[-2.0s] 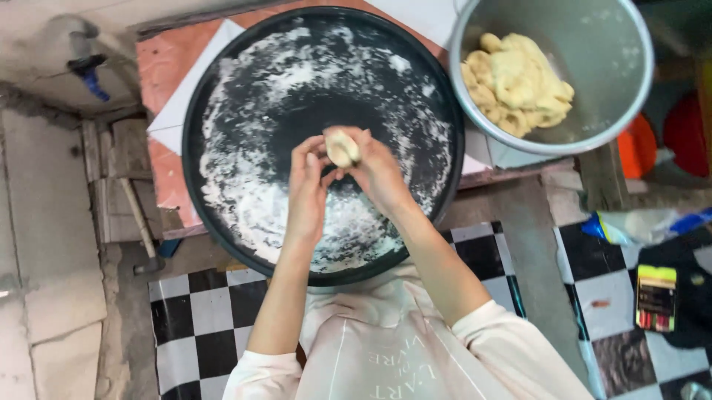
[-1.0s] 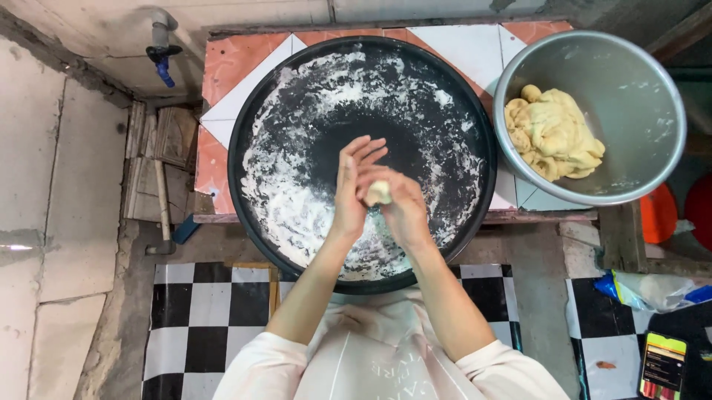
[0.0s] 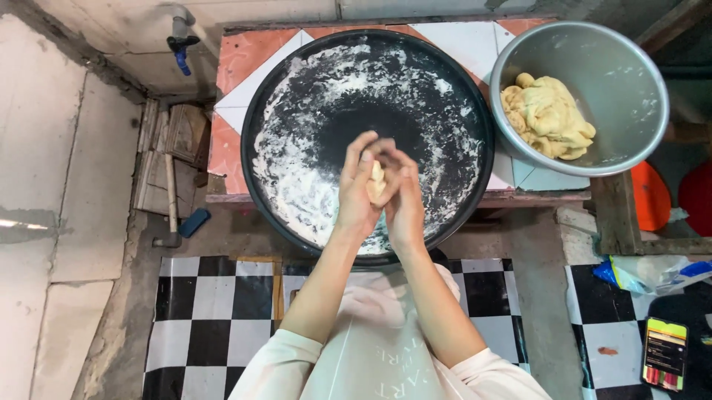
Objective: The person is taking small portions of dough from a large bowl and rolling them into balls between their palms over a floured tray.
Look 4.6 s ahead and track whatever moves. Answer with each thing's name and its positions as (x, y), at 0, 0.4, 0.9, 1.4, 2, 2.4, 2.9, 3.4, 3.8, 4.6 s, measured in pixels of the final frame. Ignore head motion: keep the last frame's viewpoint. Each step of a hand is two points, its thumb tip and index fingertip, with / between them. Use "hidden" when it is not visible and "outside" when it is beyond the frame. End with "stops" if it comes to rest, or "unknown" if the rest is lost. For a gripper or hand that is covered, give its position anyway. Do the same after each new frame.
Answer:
small piece of pale yellow dough: (377, 180) (356, 189) (387, 190) (393, 175) (393, 168) (393, 144) (380, 150) (367, 153) (365, 143) hidden
left hand: (363, 154)/(364, 157) (352, 178)/(349, 156) (348, 181)/(361, 160) (363, 172)/(369, 157) (374, 146)/(384, 129) (367, 139)/(380, 128) (366, 127)/(369, 110) (386, 148)/(388, 133) (353, 121)/(365, 130) (355, 137)/(361, 91)
right hand: (402, 169)/(390, 152) (354, 195)/(363, 154) (391, 178)/(376, 181) (387, 177)/(385, 160) (392, 165)/(388, 148) (386, 141)/(382, 136) (370, 150)/(384, 111) (413, 137)/(421, 100) (406, 148)/(400, 133) (379, 142)/(391, 78)

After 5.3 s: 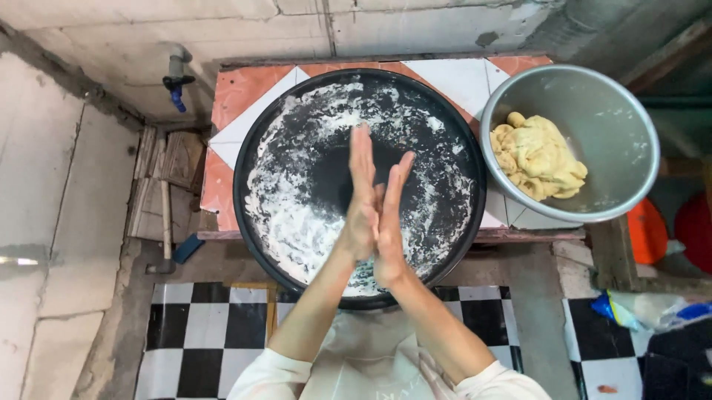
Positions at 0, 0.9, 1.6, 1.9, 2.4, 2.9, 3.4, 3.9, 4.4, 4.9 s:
small piece of pale yellow dough: hidden hidden hidden (387, 216) (371, 212) (365, 229) (366, 203) (368, 203) (379, 194) (375, 198)
left hand: (374, 214)/(369, 131) (385, 214)/(383, 138) (379, 214)/(372, 144) (386, 254)/(377, 161) (371, 188)/(374, 125) (357, 193)/(377, 146) (355, 183)/(376, 177) (364, 179)/(385, 207) (385, 189)/(406, 194) (376, 182)/(399, 188)
right hand: (380, 230)/(399, 161) (379, 210)/(405, 154) (381, 218)/(394, 160) (413, 179)/(418, 131) (372, 221)/(392, 175) (358, 239)/(388, 188) (393, 202)/(377, 188) (377, 209)/(365, 200) (381, 195)/(371, 215) (378, 206)/(368, 219)

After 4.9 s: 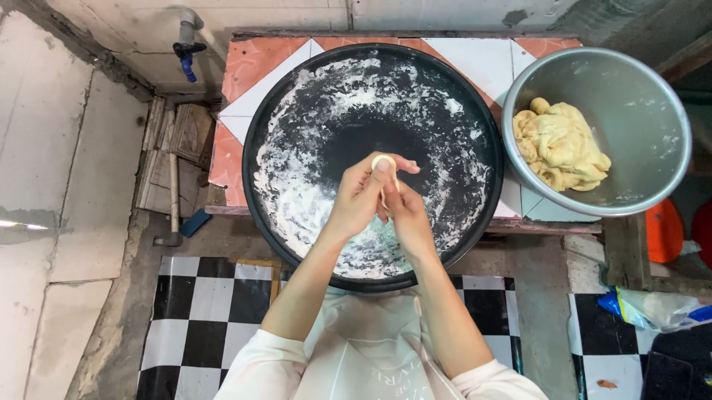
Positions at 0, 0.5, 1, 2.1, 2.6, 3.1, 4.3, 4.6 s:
small piece of pale yellow dough: (385, 176) (379, 176) (366, 167) (355, 158) (359, 165) (366, 181) (404, 185) (411, 181)
left hand: (388, 158)/(411, 165) (376, 153)/(402, 156) (339, 136)/(374, 128) (355, 153)/(372, 159) (364, 158)/(370, 149) (371, 163)/(357, 138) (368, 169)/(384, 167) (369, 171)/(383, 164)
right hand: (387, 185)/(376, 197) (385, 189)/(376, 204) (377, 204)/(383, 179) (404, 199)/(407, 190) (395, 203)/(395, 196) (404, 199)/(406, 183) (394, 178)/(389, 171) (413, 176)/(405, 155)

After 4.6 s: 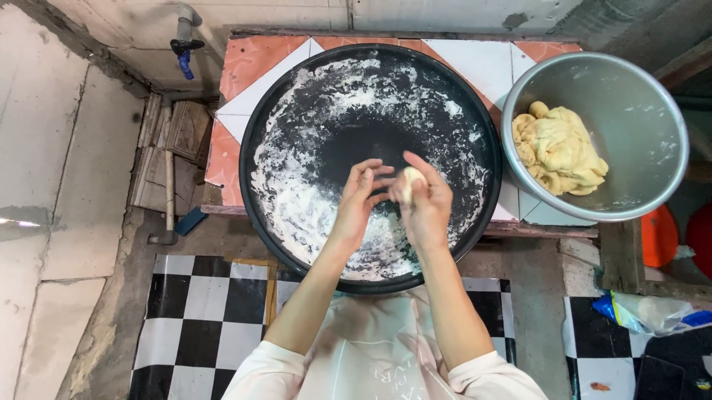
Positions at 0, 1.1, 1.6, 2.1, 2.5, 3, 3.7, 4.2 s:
small piece of pale yellow dough: (412, 181) (383, 188) (451, 170) (427, 188) (403, 207) hidden hidden hidden
left hand: (369, 170)/(383, 163) (390, 180)/(368, 161) (355, 177)/(382, 163) (423, 261)/(421, 151) (402, 236)/(405, 139) (402, 207)/(394, 127) (411, 212)/(398, 114) (418, 228)/(402, 123)
right hand: (414, 176)/(406, 155) (417, 193)/(418, 169) (456, 168)/(430, 198) (416, 243)/(429, 135) (414, 219)/(429, 119) (414, 205)/(428, 109) (409, 188)/(428, 98) (413, 187)/(429, 105)

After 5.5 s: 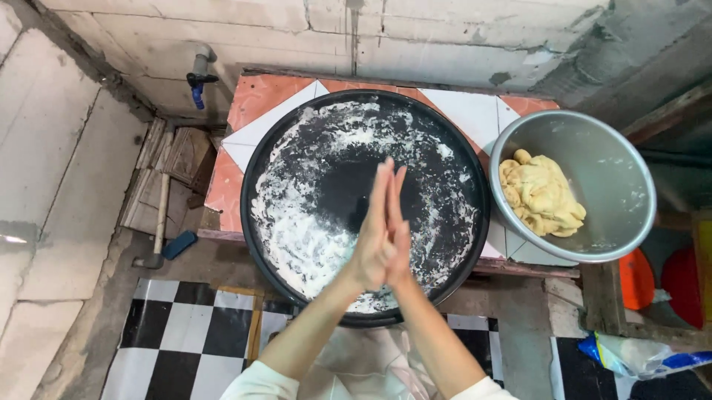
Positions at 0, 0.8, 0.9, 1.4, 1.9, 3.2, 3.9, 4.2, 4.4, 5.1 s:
small piece of pale yellow dough: hidden (391, 255) (392, 254) (397, 249) (408, 243) (407, 233) (385, 215) (399, 215) (401, 216) (374, 214)
left hand: (404, 238)/(387, 167) (404, 249)/(412, 185) (407, 255)/(412, 183) (392, 271)/(398, 187) (409, 304)/(399, 190) (410, 253)/(415, 214) (376, 193)/(401, 209) (397, 202)/(422, 211) (408, 204)/(424, 212) (360, 182)/(384, 187)
right hand: (394, 225)/(407, 171) (399, 260)/(420, 194) (398, 263)/(426, 192) (407, 229)/(437, 173) (429, 202)/(431, 159) (426, 232)/(459, 169) (406, 229)/(394, 211) (401, 225)/(386, 239) (402, 220)/(390, 238) (375, 238)/(384, 203)

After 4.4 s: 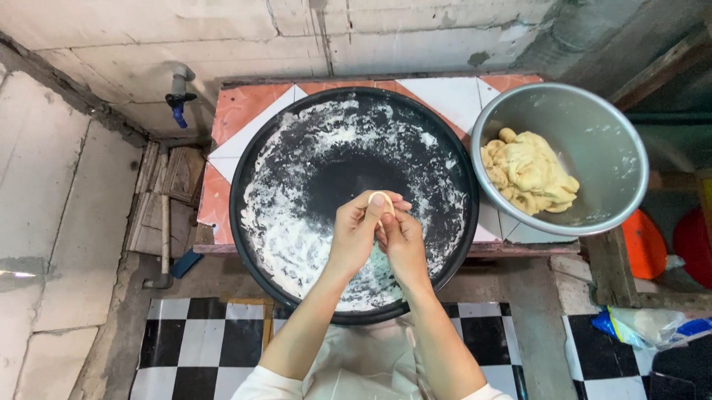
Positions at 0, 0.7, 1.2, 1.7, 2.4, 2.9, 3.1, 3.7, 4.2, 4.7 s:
small piece of pale yellow dough: (382, 206) (353, 206) (352, 205) (371, 204) (357, 210) (353, 221) (366, 219) hidden hidden hidden
left hand: (384, 193)/(402, 199) (332, 176)/(358, 179) (325, 167)/(346, 168) (378, 201)/(389, 189) (354, 195)/(366, 202) (355, 199)/(343, 183) (349, 197)/(370, 174) (344, 216)/(357, 166) (381, 234)/(363, 164) (368, 240)/(372, 167)
right hand: (385, 209)/(375, 229) (359, 230)/(365, 194) (363, 233)/(376, 218) (396, 205)/(400, 181) (386, 218)/(383, 210) (354, 228)/(358, 195) (353, 227)/(357, 196) (348, 228)/(365, 177) (370, 214)/(384, 164) (385, 210)/(395, 160)

